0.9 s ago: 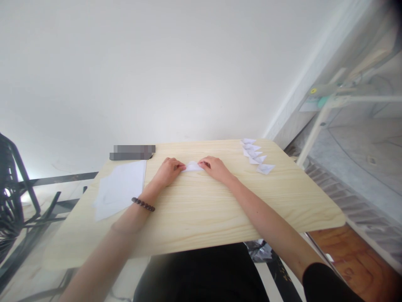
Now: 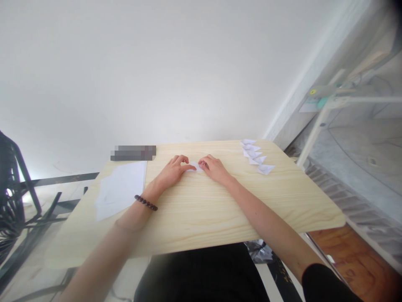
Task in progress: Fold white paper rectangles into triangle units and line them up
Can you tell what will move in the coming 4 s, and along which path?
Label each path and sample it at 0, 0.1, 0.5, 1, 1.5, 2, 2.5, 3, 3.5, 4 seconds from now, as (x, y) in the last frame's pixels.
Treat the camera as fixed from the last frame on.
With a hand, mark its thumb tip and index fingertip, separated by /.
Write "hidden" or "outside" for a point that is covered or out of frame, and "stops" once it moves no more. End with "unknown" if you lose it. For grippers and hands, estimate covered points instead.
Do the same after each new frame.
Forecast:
left hand: (184, 170)/(196, 170) (183, 170)/(197, 170) (185, 170)/(194, 172) (185, 170)/(191, 172) (185, 170)/(191, 173) (184, 170)/(191, 173) (185, 171)/(192, 173) (184, 171)/(195, 172) (180, 170)/(189, 173) (175, 169)/(183, 173)

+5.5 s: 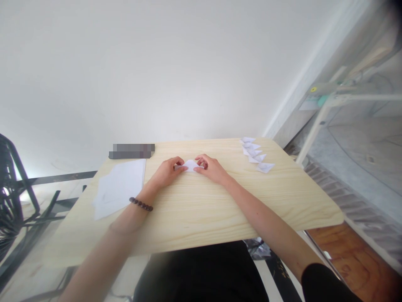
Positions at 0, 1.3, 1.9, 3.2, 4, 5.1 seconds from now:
right hand: (197, 170)/(196, 162) (201, 162)/(198, 159) (197, 166)/(194, 166) (198, 162)/(194, 165) (199, 162)/(198, 162) (196, 167)/(194, 164)

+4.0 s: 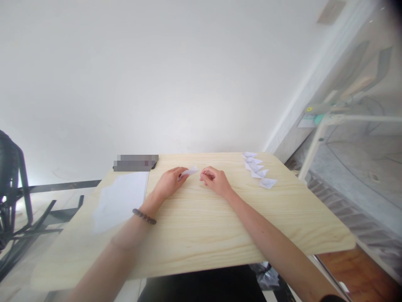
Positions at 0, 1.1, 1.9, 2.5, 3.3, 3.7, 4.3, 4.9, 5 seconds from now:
partly folded white paper: (189, 172) (189, 183) (192, 176) (191, 175) (192, 174) (192, 174) (192, 172) (188, 181) (187, 183)

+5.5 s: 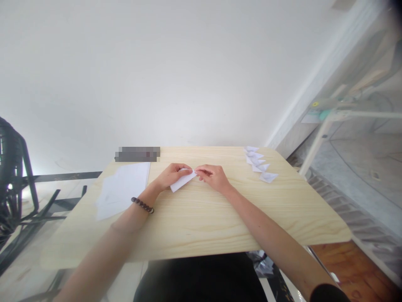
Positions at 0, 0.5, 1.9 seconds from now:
right hand: (198, 173)/(195, 173) (198, 174)/(194, 174) (199, 177)/(197, 181)

